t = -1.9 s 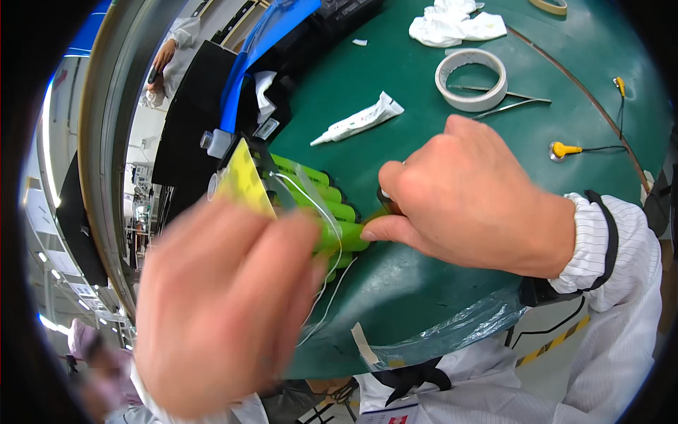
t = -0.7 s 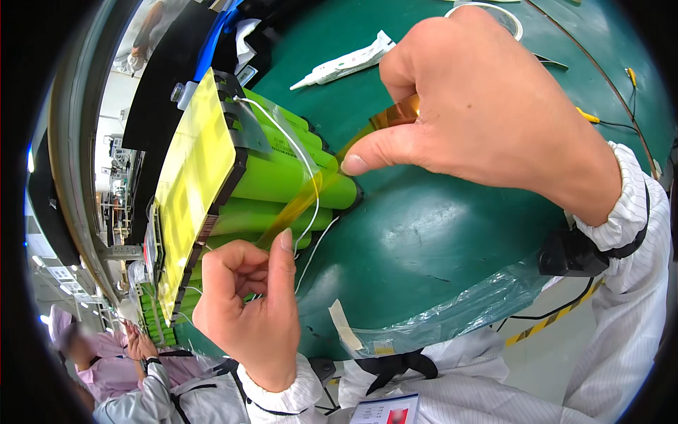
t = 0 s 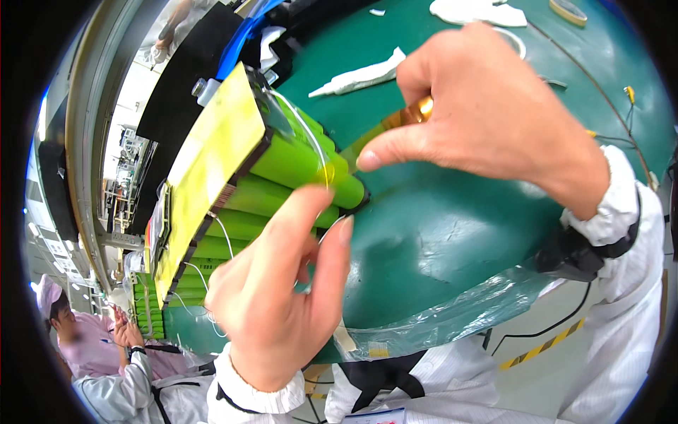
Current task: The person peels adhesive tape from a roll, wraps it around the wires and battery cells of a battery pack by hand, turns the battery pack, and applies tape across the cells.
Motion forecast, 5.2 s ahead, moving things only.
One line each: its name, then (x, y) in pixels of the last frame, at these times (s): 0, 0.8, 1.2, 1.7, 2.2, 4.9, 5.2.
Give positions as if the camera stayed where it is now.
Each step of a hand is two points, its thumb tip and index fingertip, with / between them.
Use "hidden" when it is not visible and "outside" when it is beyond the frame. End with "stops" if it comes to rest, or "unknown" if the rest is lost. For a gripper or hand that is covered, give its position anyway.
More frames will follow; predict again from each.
amber tape roll: (417, 112) (422, 129) (452, 114) (443, 97) hidden hidden hidden
left hand: (333, 229)/(319, 190) (389, 184)/(370, 152) (405, 151)/(395, 131) (406, 132)/(390, 110) (497, 95)/(498, 92) (217, 354)/(215, 350) (214, 329)/(210, 328)
right hand: (388, 148)/(442, 111) (449, 164)/(451, 154) (475, 144)/(449, 117) (553, 101)/(553, 89) (587, 98)/(577, 64) unknown

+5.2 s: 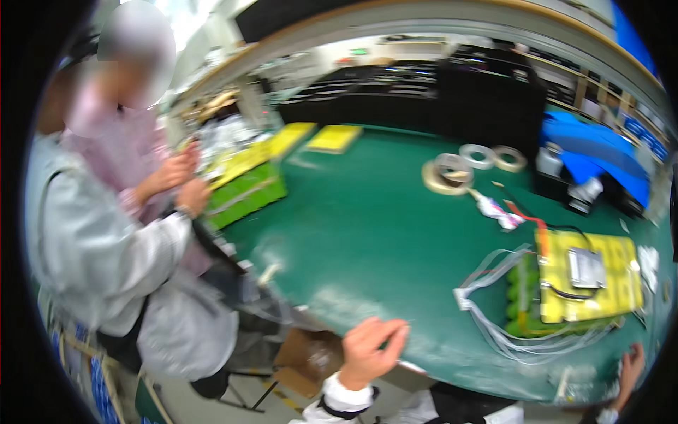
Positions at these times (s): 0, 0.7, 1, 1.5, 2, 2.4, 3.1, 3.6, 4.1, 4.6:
amber tape roll: hidden hidden hidden (622, 319) (622, 319) (622, 319) (633, 283) (631, 306) (636, 301) (640, 305)
small knife with beige taped handle: (460, 176) (460, 176) (460, 176) (491, 264) (507, 360) (611, 301) (620, 252) (623, 277) (607, 359) (578, 338)
left hand: (404, 327)/(404, 324) (392, 316)/(388, 315) (429, 257)/(426, 251) (448, 153)/(439, 155) (584, 406)/(597, 401) (592, 402)/(606, 397) (639, 336)/(642, 330) (622, 322)/(625, 302) (626, 322)/(627, 304) (628, 327)/(629, 305)
right hand: (624, 358)/(629, 349) (625, 370)/(628, 368) (633, 367)/(634, 368) unknown

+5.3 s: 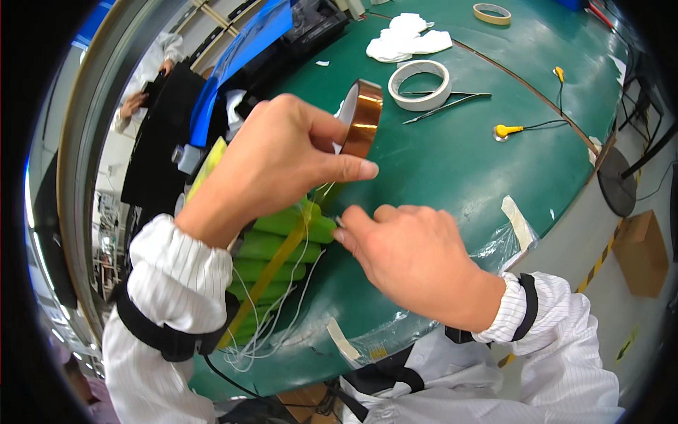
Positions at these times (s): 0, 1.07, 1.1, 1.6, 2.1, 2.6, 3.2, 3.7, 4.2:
small knife with beige taped handle: (339, 223) (376, 274) (372, 264) (338, 211) (339, 208) (338, 207) (334, 206) (335, 205) hidden
left hand: (362, 176)/(336, 158) (353, 168)/(314, 164) (355, 170)/(321, 162) (359, 168)/(339, 150) (356, 170)/(328, 157) (356, 169)/(333, 153) (356, 167)/(337, 147) stops
right hand: (365, 238)/(372, 232) (395, 283)/(425, 281) (392, 272)/(424, 270) (383, 226)/(389, 222) (384, 225)/(390, 220) (383, 220)/(388, 215) (381, 221)/(383, 215) stops

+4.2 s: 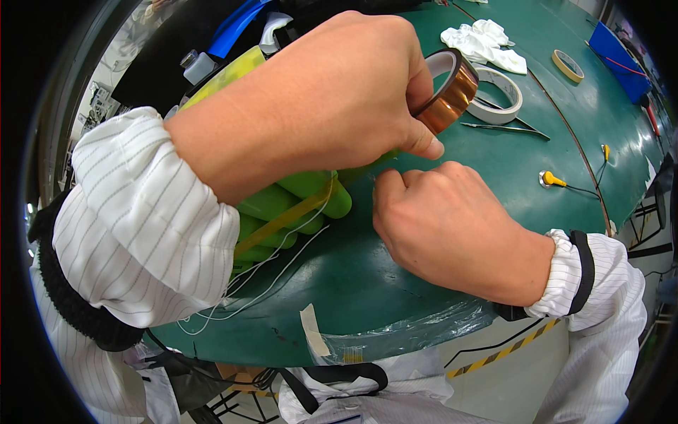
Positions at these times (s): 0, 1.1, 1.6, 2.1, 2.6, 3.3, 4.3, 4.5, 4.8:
amber tape roll: (446, 91) (453, 74) outside (111, 319) (154, 291) (156, 316) (156, 316) (156, 316) hidden
small knife with beige taped handle: hidden (420, 190) (467, 241) (466, 215) stops
left hand: (413, 145)/(398, 112) (433, 135)/(404, 111) (508, 27)/outside (137, 348)/(124, 346) (152, 313)/(137, 297) (307, 228)/(309, 195) (326, 270)/(303, 221) (326, 259)/(316, 240) (282, 252)/(273, 256)
right hand: (403, 217)/(412, 212) (447, 228)/(453, 229) (441, 181)/(447, 182) (372, 131)/(367, 133) (326, 137)/(329, 145) (313, 140)/(327, 152) (372, 165)/(371, 171) (373, 162)/(378, 171) (366, 149)/(350, 140)

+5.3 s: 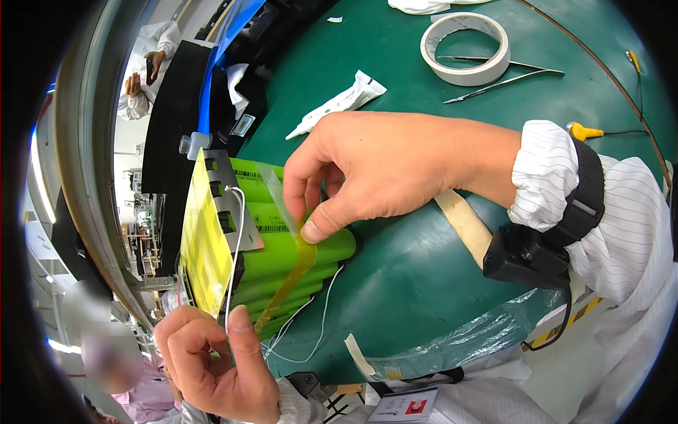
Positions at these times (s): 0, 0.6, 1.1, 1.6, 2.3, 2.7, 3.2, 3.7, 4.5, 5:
left hand: (230, 308)/(220, 337) (213, 299)/(210, 314) (221, 298)/(213, 308) (226, 298)/(210, 301) (227, 300)/(213, 304) (248, 276)/(235, 287) (282, 297)/(262, 302) (250, 384)/(237, 381) (272, 365)/(263, 362) (280, 362)/(260, 325)
right hand: (322, 242)/(308, 218) (320, 243)/(327, 232) (335, 229)/(347, 225) (311, 239)/(323, 223) (302, 226)/(336, 197) (378, 266)/(342, 209) (326, 251)/(323, 196) (446, 244)/(430, 183) (422, 315)/(406, 309) (468, 266)/(464, 256)

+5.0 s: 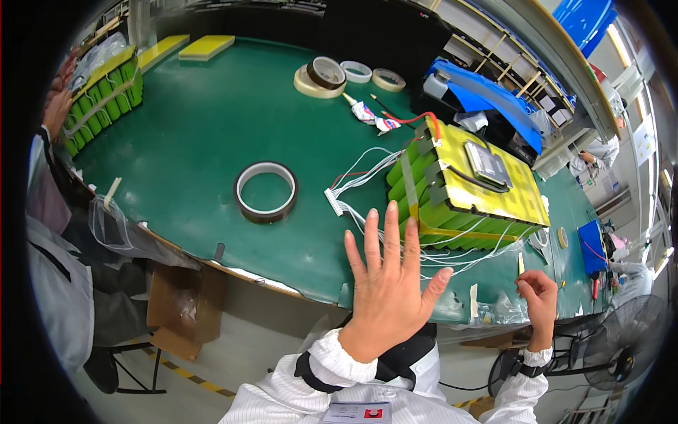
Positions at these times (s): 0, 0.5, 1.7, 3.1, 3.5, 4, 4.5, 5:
green battery pack with yellow top and wires: (466, 189) (466, 189) (466, 189) (466, 189) (454, 189) (464, 191) (475, 211) (477, 214)
left hand: (448, 272)/(406, 226) (456, 285)/(416, 216) (437, 292)/(423, 224) (365, 196)/(354, 153) (405, 224)/(387, 183) (438, 239)/(397, 178) (451, 181)/(428, 135) (438, 189)/(394, 139)
right hand: (521, 283)/(519, 280) (516, 274)/(515, 271) (512, 273)/(512, 271) (533, 205)/(519, 221) (512, 153)/(491, 160) (518, 169)/(492, 174) (536, 227)/(516, 228) (525, 270)/(522, 234)

